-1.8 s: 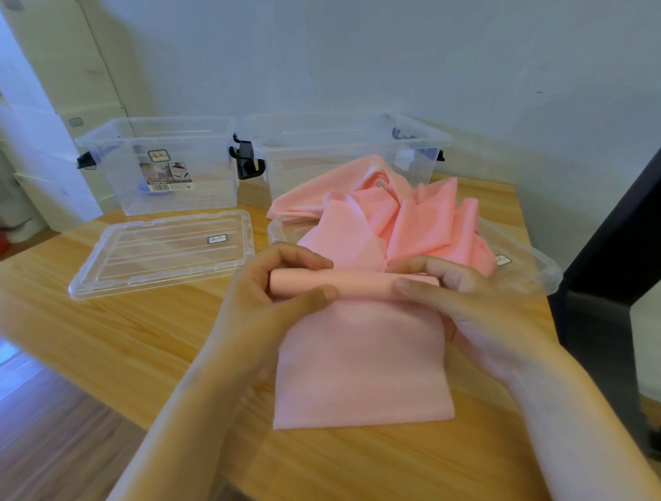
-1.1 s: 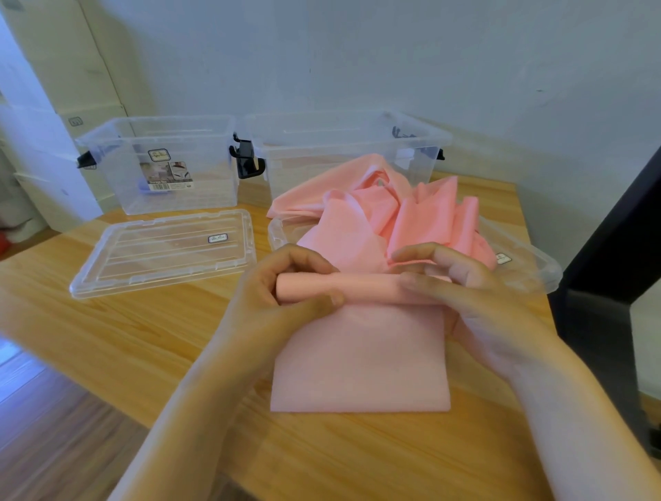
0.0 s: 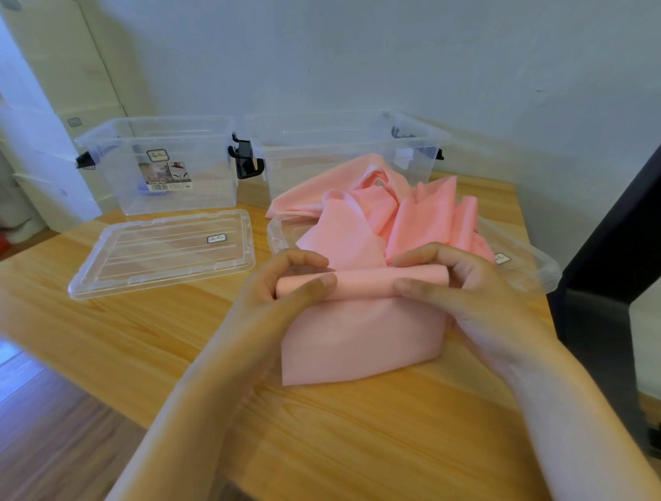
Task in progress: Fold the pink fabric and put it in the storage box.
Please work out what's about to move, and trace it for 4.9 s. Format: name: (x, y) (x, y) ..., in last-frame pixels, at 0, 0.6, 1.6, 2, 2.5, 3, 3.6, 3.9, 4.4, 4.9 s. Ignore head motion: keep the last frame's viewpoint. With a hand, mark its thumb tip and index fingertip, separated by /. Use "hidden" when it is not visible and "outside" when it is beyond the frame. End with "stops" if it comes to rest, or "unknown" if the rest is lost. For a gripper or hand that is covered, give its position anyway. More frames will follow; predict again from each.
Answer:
right hand: (399, 289)/(391, 267) (398, 284)/(388, 270) (396, 291)/(397, 270) (397, 288)/(387, 275) (400, 281)/(394, 276) (400, 290)/(402, 267) (396, 299)/(402, 265) (396, 293)/(387, 267) (396, 296)/(405, 266) (403, 287)/(401, 265)

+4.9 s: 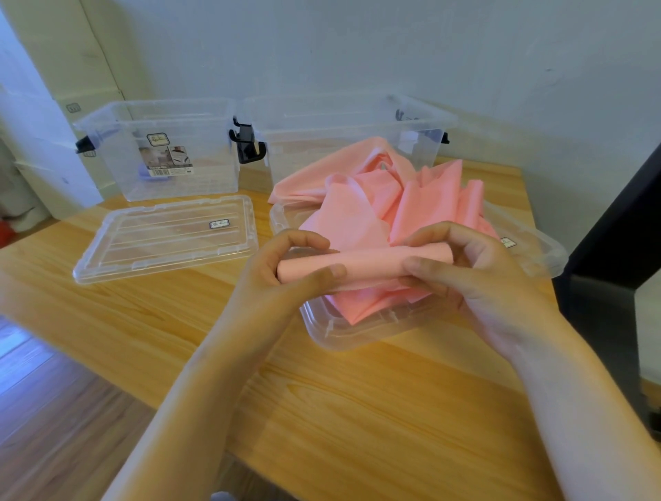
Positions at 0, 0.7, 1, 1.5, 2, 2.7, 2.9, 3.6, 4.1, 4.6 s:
pink fabric strip: (366, 264) (363, 266) (365, 266) (361, 265) (360, 266) (357, 277) (358, 289) (524, 432) (452, 314) (339, 129)
left hand: (349, 274)/(333, 248) (354, 288)/(333, 253) (344, 286)/(336, 260) (339, 276)/(330, 258) (338, 286)/(325, 262) (314, 276)/(313, 275) (331, 295)/(324, 268) (421, 444)/(423, 393) (387, 345)/(396, 299) (323, 140)/(310, 125)
right hand: (407, 270)/(406, 247) (406, 272)/(395, 247) (407, 277)/(398, 248) (401, 279)/(394, 245) (395, 270)/(399, 242) (383, 283)/(388, 259) (394, 293)/(410, 280) outside (565, 298)/(529, 270) (374, 128)/(381, 108)

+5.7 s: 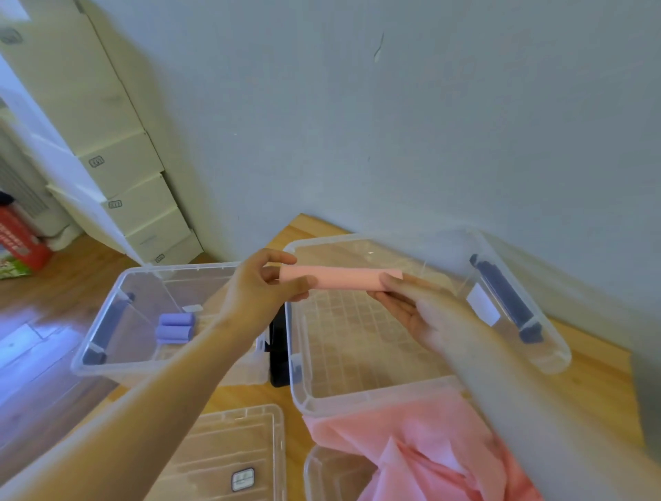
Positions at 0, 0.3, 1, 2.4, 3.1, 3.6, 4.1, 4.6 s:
pink fabric strip: (342, 278) (339, 269) (342, 290) (342, 294) (339, 288) (339, 291) (345, 292) (345, 292)
left hand: (312, 277)/(296, 261) (301, 269)/(283, 255) (301, 285)/(284, 250) (300, 283)/(283, 249) (300, 281)/(284, 248) (301, 282)/(284, 249) (298, 282)/(282, 249) (366, 325)/(352, 276)
right hand: (379, 278)/(380, 274) (374, 269)/(376, 265) (365, 287)/(371, 283) (367, 282)/(379, 282) (367, 279)/(376, 282) (366, 280)/(374, 286) (364, 296)/(374, 270) (401, 324)/(412, 283)

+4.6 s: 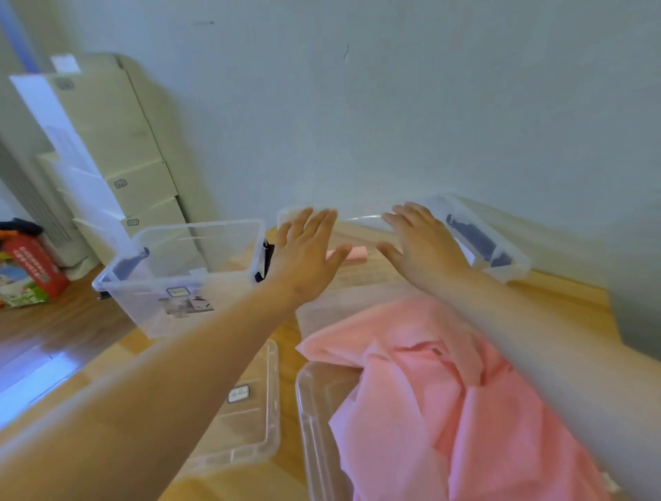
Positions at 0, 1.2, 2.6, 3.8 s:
left hand: (344, 238)/(331, 204) outside/(367, 426) outside/(362, 489) unknown
right hand: (376, 241)/(384, 210) (454, 480)/(449, 413) outside/(414, 483) unknown

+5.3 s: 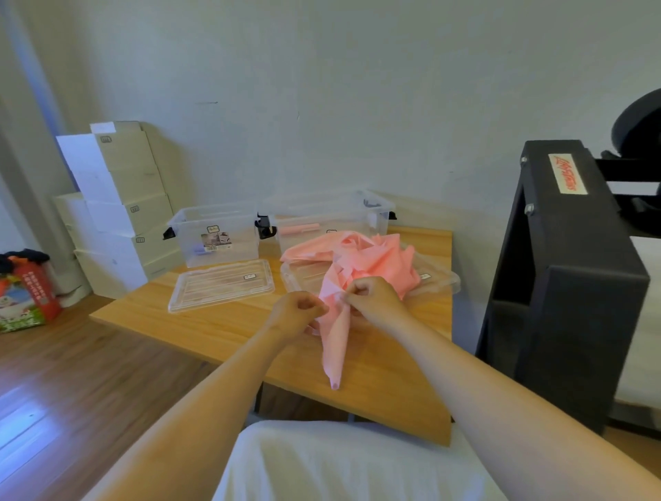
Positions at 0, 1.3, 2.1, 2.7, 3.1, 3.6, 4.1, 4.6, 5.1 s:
pink fabric strip: (336, 315) (346, 323) (331, 268) (307, 164) (328, 253) (354, 351) (350, 360) (341, 253) (358, 142)
left hand: (323, 309)/(323, 310) (330, 324)/(320, 328) (277, 246)/(281, 259) (238, 108)/(245, 120) (290, 213)/(290, 227) (321, 328)/(309, 339) (330, 343)/(329, 350) (318, 218)/(307, 217) (303, 88)/(318, 85)
right hand: (340, 297)/(343, 305) (354, 318)/(358, 313) (377, 229)/(374, 240) (369, 88)/(365, 108) (366, 186)/(380, 195) (382, 325)/(398, 323) (355, 344)/(368, 346) (361, 203)/(363, 208) (381, 48)/(393, 82)

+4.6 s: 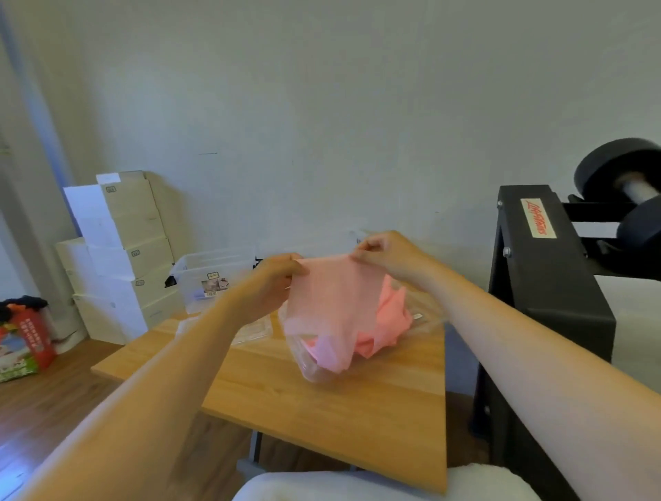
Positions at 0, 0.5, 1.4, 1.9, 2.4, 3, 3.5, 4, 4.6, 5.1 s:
pink fabric strip: (334, 305) (343, 212) (344, 277) (348, 304) (332, 290) (315, 301) (333, 290) (361, 287) (347, 287) (336, 236)
left hand: (312, 276)/(301, 274) (294, 172)/(307, 169) (323, 192)/(341, 226) (342, 235)/(351, 242) (314, 240)/(317, 221) (306, 233)/(302, 228) (293, 229)/(297, 239) (321, 257)/(322, 248) (299, 242)/(296, 224) (283, 173)/(280, 156)
right hand: (350, 256)/(353, 261) (359, 137)/(371, 161) (337, 203)/(324, 187) (348, 235)/(350, 215) (348, 239)/(352, 232) (342, 270)/(359, 257) (372, 233)/(370, 220) (377, 215)/(375, 204) (378, 225)/(376, 217) (375, 171)/(366, 161)

